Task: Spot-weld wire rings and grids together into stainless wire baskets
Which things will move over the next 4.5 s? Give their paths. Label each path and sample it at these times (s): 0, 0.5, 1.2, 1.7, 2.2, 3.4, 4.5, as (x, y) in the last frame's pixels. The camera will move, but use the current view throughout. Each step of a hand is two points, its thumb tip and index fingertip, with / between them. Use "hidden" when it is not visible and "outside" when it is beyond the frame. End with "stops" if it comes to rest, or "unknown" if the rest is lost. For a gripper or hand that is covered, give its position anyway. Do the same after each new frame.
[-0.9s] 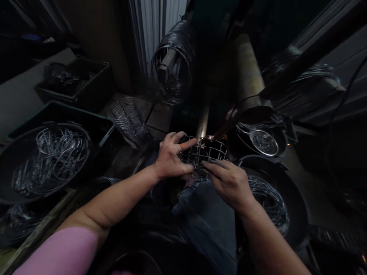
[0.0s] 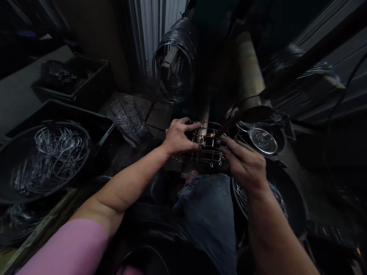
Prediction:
welded oval wire basket: (202, 144) (202, 137) (199, 170) (205, 165) (209, 158) (212, 149) (205, 149)
left hand: (198, 147)/(200, 125) (190, 150)/(185, 113) (187, 183)/(187, 147) (191, 176)/(191, 143) (194, 169)/(195, 138) (198, 155)/(196, 125) (191, 159)/(186, 133)
right hand: (223, 148)/(217, 137) (210, 181)/(208, 171) (195, 188)/(190, 191) (206, 180)/(197, 170) (211, 173)/(205, 164) (213, 152)/(206, 149) (220, 231)/(216, 224)

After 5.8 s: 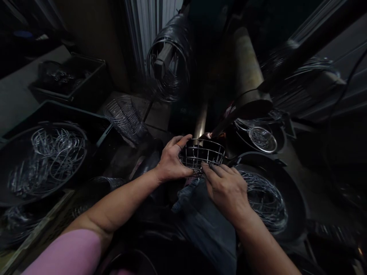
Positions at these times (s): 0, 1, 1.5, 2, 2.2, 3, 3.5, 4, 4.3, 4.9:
welded oval wire basket: (202, 157) (201, 151) (201, 145) (200, 138) (199, 150) (196, 171) (201, 157) (199, 151) (199, 143) (198, 136)
left hand: (194, 168)/(192, 136) (193, 158)/(192, 127) (197, 149)/(194, 118) (194, 153)/(180, 124) (188, 166)/(180, 131) (187, 192)/(189, 147) (191, 166)/(198, 133) (194, 156)/(200, 126) (195, 146)/(199, 118) (188, 149)/(185, 109)
right hand: (207, 171)/(202, 163) (210, 157)/(201, 154) (213, 148)/(207, 139) (215, 181)/(210, 168) (204, 202)/(197, 181) (198, 185)/(190, 180) (209, 169)/(198, 164) (209, 156)/(201, 154) (208, 145)/(202, 144) (215, 174)/(208, 164)

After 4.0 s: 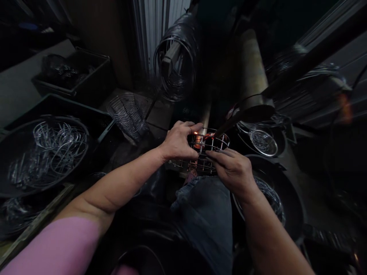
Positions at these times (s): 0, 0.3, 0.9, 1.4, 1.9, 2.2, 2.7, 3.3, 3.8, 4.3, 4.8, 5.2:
welded oval wire basket: (202, 150) (202, 143) (201, 136) (195, 167) (203, 165) (209, 159) (211, 150) (211, 146) (211, 139) (197, 169) (204, 160) (206, 152)
left hand: (197, 155)/(204, 126) (198, 146)/(203, 118) (191, 148)/(190, 108) (177, 178)/(183, 142) (185, 175)/(191, 141) (191, 168)/(197, 136) (195, 157)/(198, 126) (198, 148)/(199, 119) (194, 153)/(185, 122) (186, 181)/(190, 144) (191, 170)/(196, 138) (198, 157)/(199, 127)
right hand: (213, 156)/(204, 153) (211, 145)/(205, 144) (217, 174)/(210, 164) (188, 192)/(181, 192) (205, 179)/(197, 169) (209, 169)/(200, 162) (211, 157)/(204, 151) (217, 146)/(211, 139) (209, 184)/(205, 165) (193, 182)/(189, 183) (207, 172)/(199, 165) (212, 157)/(205, 153)

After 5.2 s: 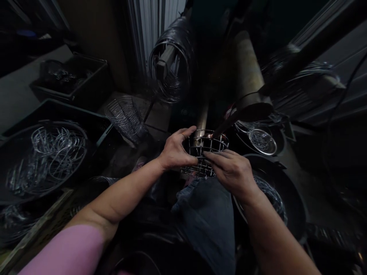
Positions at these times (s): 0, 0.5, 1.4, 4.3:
welded oval wire basket: (204, 154) (203, 148) (201, 139) hidden
left hand: (196, 158)/(197, 128) (199, 149)/(197, 121) (191, 118)/(197, 111) unknown
right hand: (210, 158)/(203, 154) (209, 146)/(204, 143) unknown

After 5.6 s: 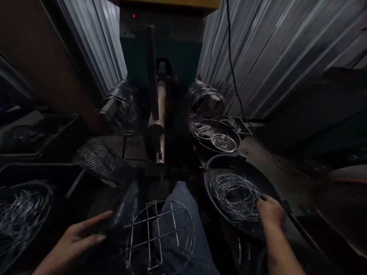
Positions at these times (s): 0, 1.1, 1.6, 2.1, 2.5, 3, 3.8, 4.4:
oval wire grid basket frame: (159, 237) (147, 234) (153, 231) (148, 246) (152, 237) (159, 237) (161, 232) (154, 245)
oval wire ring: (238, 199) hidden hidden hidden (150, 238) (157, 240) (159, 235) (152, 249)
large oval wire ring: hidden (203, 109) (171, 150) (131, 202) (90, 254) (96, 248) (97, 242) (97, 246)
right hand: (259, 196)/(258, 194) (211, 104)/(212, 98) (222, 179)/(219, 172) unknown

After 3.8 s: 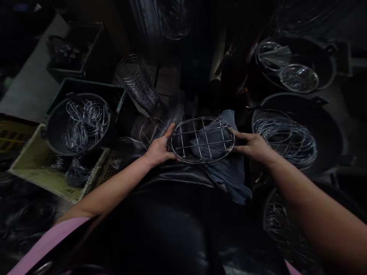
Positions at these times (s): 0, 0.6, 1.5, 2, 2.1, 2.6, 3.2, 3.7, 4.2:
oval wire grid basket frame: (202, 140) (201, 142) (202, 142) (202, 143) (202, 143) (201, 147) (195, 145) (199, 144) (198, 147)
oval wire ring: (202, 141) (199, 145) (201, 143) (201, 145) (201, 145) (201, 148) hidden hidden hidden
large oval wire ring: (154, 133) (155, 134) (156, 137) (155, 139) (154, 139) (130, 115) (193, 131) (200, 143) (199, 146)
left hand: (180, 159)/(173, 124) (168, 151)/(168, 126) (175, 152)/(176, 120) (180, 161)/(175, 125) (180, 162)/(175, 127) (114, 111)/(104, 96) (163, 129)/(156, 96) (173, 138)/(175, 109) (174, 159)/(176, 123)
right hand: (227, 150)/(225, 131) (232, 147)/(230, 133) (227, 138)/(228, 126) (227, 142)/(227, 129) (226, 143)/(227, 130) (230, 148)/(235, 137) (228, 125)/(228, 114) (231, 140)/(229, 129) (224, 145)/(227, 133)

